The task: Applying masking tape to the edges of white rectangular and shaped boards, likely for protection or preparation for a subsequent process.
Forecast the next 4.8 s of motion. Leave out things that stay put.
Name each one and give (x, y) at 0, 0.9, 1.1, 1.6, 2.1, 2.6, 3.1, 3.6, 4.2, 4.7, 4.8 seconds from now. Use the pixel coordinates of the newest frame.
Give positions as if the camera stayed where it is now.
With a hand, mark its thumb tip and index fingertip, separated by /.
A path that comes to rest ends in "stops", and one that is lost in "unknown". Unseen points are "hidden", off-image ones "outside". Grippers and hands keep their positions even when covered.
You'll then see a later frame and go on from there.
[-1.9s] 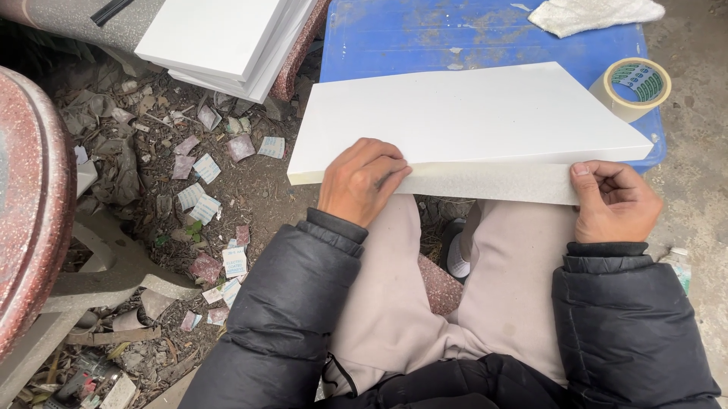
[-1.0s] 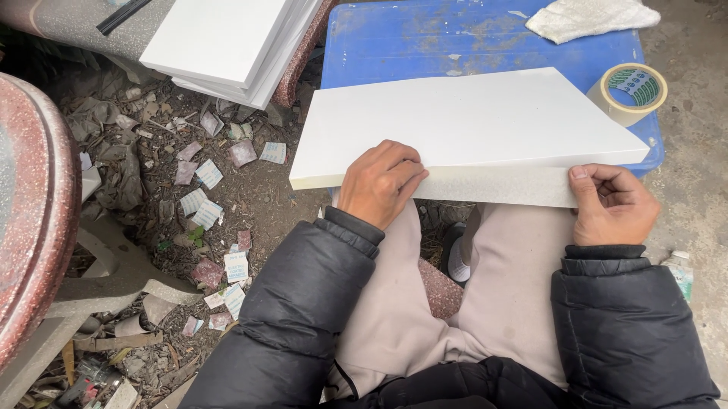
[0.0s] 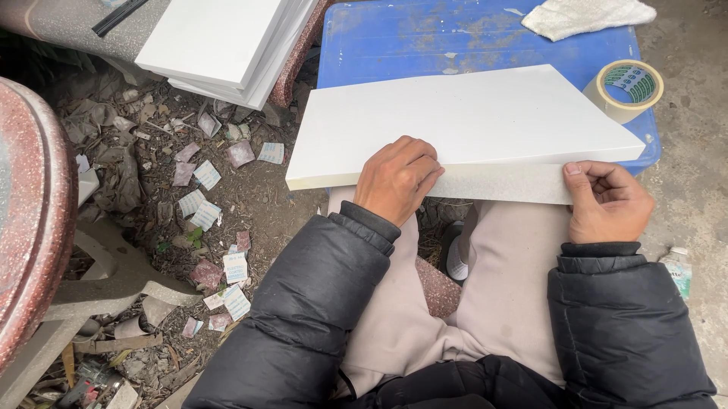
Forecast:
strip of masking tape: (439, 182) (441, 182) (442, 182) (448, 181) (459, 181) (466, 181) (471, 180) (478, 179) (487, 178) (496, 177) (497, 178)
left hand: (439, 165)/(429, 174) (448, 166)/(441, 166) (446, 162)/(441, 166) (449, 161)/(444, 167) (457, 159)/(452, 168) (464, 160)/(459, 168) (471, 158)/(465, 169) (478, 157)/(470, 166) (487, 154)/(478, 165) (492, 152)/(484, 168) (493, 150)/(485, 168)

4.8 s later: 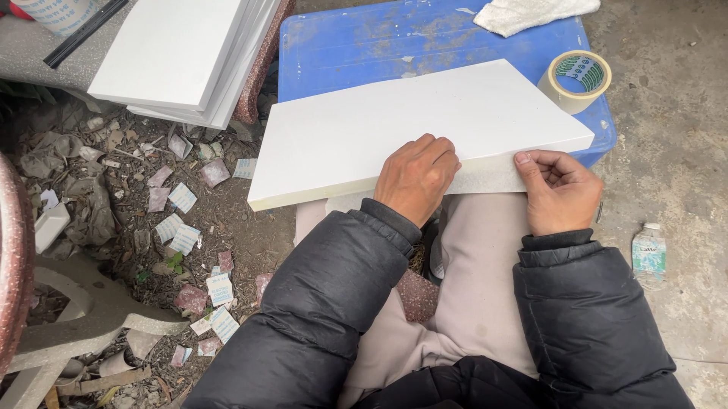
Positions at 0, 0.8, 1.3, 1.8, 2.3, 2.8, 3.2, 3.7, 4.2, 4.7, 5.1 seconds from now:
strip of masking tape: (457, 180) (373, 189) (376, 188) (379, 188) stops
left hand: (449, 153)/(443, 172) (460, 153)/(452, 169) (468, 157)/(465, 163) (476, 156)/(473, 162) (485, 156)/(482, 162) (495, 154)/(489, 160) (502, 153)/(496, 159) (508, 151)/(501, 160) (514, 151)/(506, 159) (516, 149)/(507, 155) (516, 148)/(509, 153)
right hand: (519, 155)/(524, 155) (522, 158)/(524, 156) (521, 160)/(525, 154) (517, 159)/(524, 154) (516, 158)/(525, 155) (515, 157)/(526, 155) (515, 156)/(526, 156) (516, 153)/(526, 155) (521, 157)/(529, 153) (522, 158)/(529, 156) (547, 160)/(551, 162)

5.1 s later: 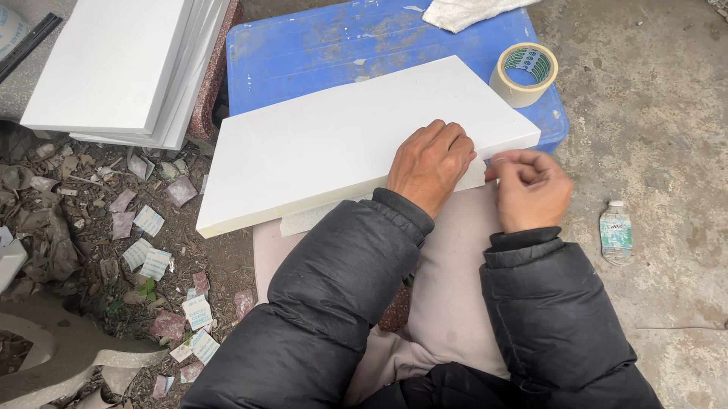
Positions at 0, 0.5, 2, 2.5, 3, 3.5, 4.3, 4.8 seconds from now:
white angled board: (367, 132) (360, 138) stops
left hand: (469, 148)/(463, 153) (468, 149)/(463, 152) (435, 163)/(427, 154) (370, 188)/(356, 169) (314, 190)/(306, 183) (284, 198)/(277, 189) (281, 216)/(281, 204) (377, 208)/(374, 182)
right hand: (501, 156)/(506, 157) (512, 117)/(510, 108) (514, 119)/(515, 113) (515, 122)/(516, 115) (521, 125)/(514, 129) stops

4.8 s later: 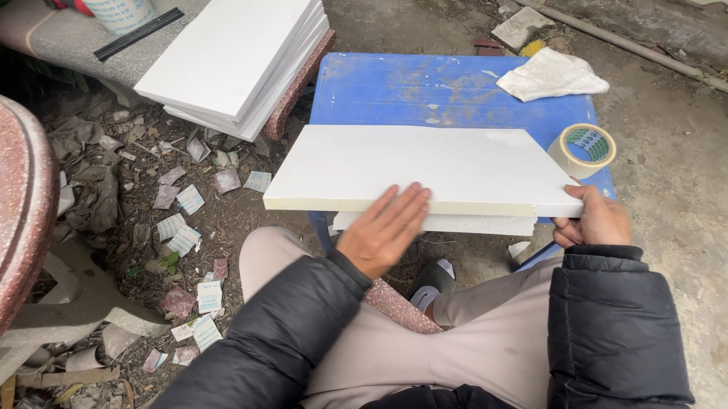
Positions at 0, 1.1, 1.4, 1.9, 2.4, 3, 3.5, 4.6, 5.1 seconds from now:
strip of masking tape: (400, 208) (390, 210) (386, 213) (391, 211) (389, 212) (388, 213) stops
left hand: (425, 230)/(431, 205) (504, 254)/(527, 220) (522, 262)/(535, 246) (525, 210)/(523, 217) (519, 215)/(511, 223) (502, 220)/(495, 224) (494, 221)/(490, 221) (451, 227)/(451, 226) (428, 228)/(432, 227)
right hand: (571, 191)/(560, 195) (560, 188)/(558, 184) (560, 188)/(557, 183) (556, 192)/(555, 188) (556, 193)/(554, 187) (555, 194)/(554, 187) (556, 195)/(555, 189) stops

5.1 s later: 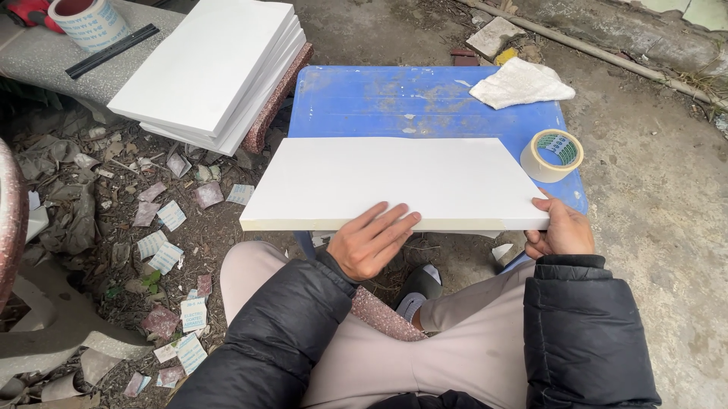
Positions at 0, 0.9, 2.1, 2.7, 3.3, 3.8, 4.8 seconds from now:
strip of masking tape: (373, 225) (375, 224) (377, 221) (377, 218) (378, 210) (376, 193) (371, 200)
left hand: (411, 233)/(415, 232) (380, 230)/(377, 230) (327, 228)/(324, 227) (315, 225)/(312, 228) (319, 214)/(318, 213) (355, 205)/(358, 200) (509, 186)/(498, 205)
right hand: (536, 200)/(535, 193) (543, 203)/(534, 204) (545, 202)/(539, 207) (546, 200)/(542, 207) (549, 189)/(549, 203) (552, 181)/(540, 161) (543, 185)/(536, 164)

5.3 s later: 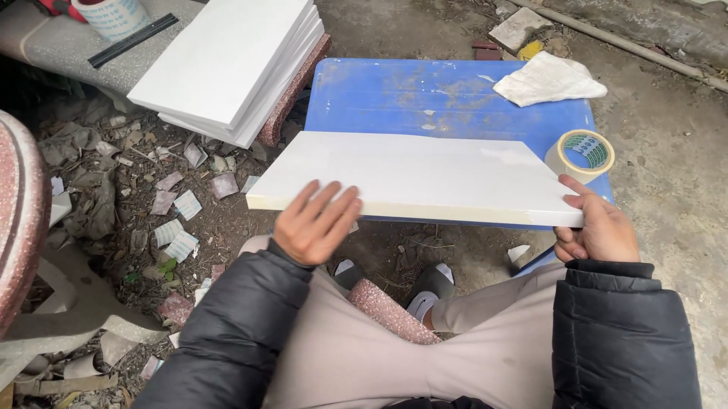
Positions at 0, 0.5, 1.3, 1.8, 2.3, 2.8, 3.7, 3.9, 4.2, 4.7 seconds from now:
white angled board: (413, 174) (411, 176) (414, 177) (413, 178) (413, 179) (413, 176) (408, 179) (405, 182) (382, 196) (371, 189)
strip of masking tape: (387, 210) (386, 213) (391, 215) (391, 216) (392, 216) (389, 218) (387, 223) (382, 225) (354, 236) (340, 232)
left hand: (361, 208)/(361, 200) (316, 212)/(308, 204) (296, 212)/(276, 204) (320, 214)/(308, 207) (323, 205)/(312, 206) (370, 224)/(361, 210) (389, 212)/(404, 193) (357, 211)/(371, 194) (329, 218)/(346, 204) (315, 234)/(329, 200)
right hand: (571, 200)/(559, 176) (569, 204)/(559, 178) (571, 207)/(561, 180) (570, 207)/(561, 180) (566, 208)/(556, 181) (567, 206)/(559, 182) (557, 208)/(558, 185) (556, 212)/(558, 187) (558, 214)/(572, 201) (578, 179)/(579, 165)

